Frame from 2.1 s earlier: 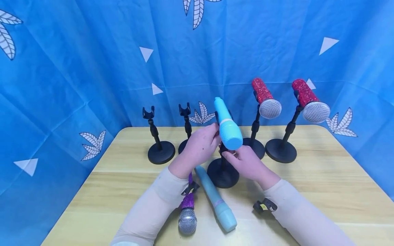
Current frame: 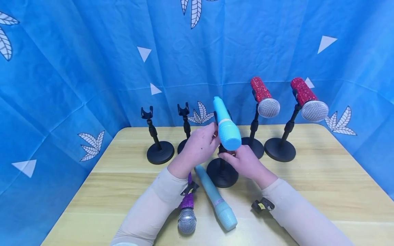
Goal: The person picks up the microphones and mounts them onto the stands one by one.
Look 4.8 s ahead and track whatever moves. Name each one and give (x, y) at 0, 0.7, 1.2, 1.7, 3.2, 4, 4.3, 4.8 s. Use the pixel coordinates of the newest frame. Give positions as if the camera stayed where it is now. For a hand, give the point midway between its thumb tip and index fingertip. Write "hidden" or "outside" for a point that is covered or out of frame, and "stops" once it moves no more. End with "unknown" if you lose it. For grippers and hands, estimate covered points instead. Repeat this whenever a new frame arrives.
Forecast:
bright blue microphone: (225, 123) (224, 122) (224, 122) (224, 121) (221, 99) stops
black microphone stand: (222, 162) (223, 162) (223, 162) (223, 161) (220, 137) (213, 142) stops
pale blue microphone with pink band: (215, 197) (215, 197) (215, 197) (215, 197) (215, 197) (215, 197) (215, 197) (208, 200)
left hand: (219, 135) (215, 143) (214, 181) (216, 185) (213, 156) (200, 156) (187, 147) (182, 126)
right hand: (220, 156) (223, 157) (231, 178) (229, 186) (223, 159) (219, 163) (212, 172) (200, 189)

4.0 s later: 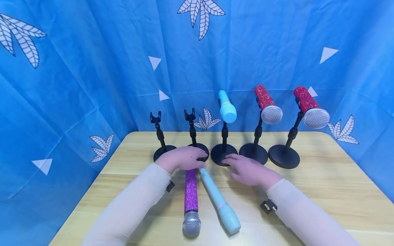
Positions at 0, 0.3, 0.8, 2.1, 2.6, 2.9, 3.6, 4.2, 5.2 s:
pale blue microphone with pink band: (219, 200) (219, 200) (212, 203) (212, 203) (226, 179) (232, 164) (235, 143) (227, 140) (211, 144)
black microphone stand: (193, 137) (193, 137) (193, 139) (193, 143) (194, 147) (196, 154) (203, 167) (204, 170) (205, 173)
left hand: (205, 160) (192, 151) (188, 131) (191, 134) (192, 139) (196, 145) (206, 160) (208, 165) (208, 167)
right hand: (223, 168) (216, 176) (204, 192) (207, 193) (218, 178) (222, 163) (219, 140) (212, 135) (197, 144)

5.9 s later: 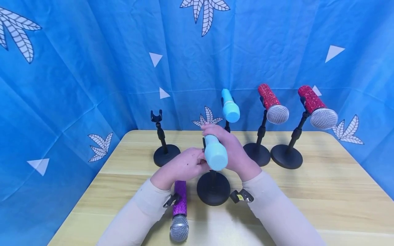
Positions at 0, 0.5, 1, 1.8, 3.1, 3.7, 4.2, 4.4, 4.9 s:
pale blue microphone with pink band: (214, 149) (214, 157) (213, 155) stops
black microphone stand: (213, 177) (212, 191) stops
right hand: (200, 145) (200, 147) (201, 147) (220, 156) (222, 195) stops

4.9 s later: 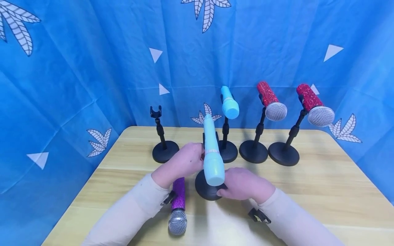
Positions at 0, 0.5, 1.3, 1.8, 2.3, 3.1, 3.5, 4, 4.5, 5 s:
pale blue microphone with pink band: (212, 148) (212, 150) (217, 148) (211, 149) (212, 149) (212, 149) (213, 149) (213, 149) (213, 143) (213, 138)
black microphone stand: (209, 187) (209, 186) (209, 176) (209, 187) (209, 186) (210, 187) (210, 186) (210, 185) (210, 182) (210, 180)
left hand: (206, 161) (207, 161) (212, 158) (209, 154) (207, 155) (207, 155) (207, 154) (207, 155) (208, 147) (207, 142)
right hand: (220, 191) (221, 192) (218, 187) (221, 189) (222, 189) (219, 186) (218, 179) (206, 158) (208, 162) (205, 163)

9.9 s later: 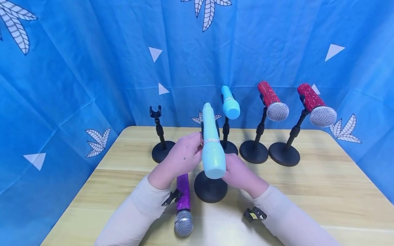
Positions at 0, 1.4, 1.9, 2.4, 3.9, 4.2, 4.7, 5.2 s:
pale blue microphone with pink band: (212, 139) (212, 139) (212, 139) (212, 139) (190, 105) stops
black microphone stand: (211, 182) (210, 182) (211, 182) (211, 183) (194, 140) stops
left hand: (205, 144) (200, 153) (200, 194) (201, 198) (190, 156) (189, 156) (182, 151) (150, 134)
right hand: (213, 167) (213, 171) (220, 191) (216, 196) (199, 155) (199, 155) (199, 158) (186, 174)

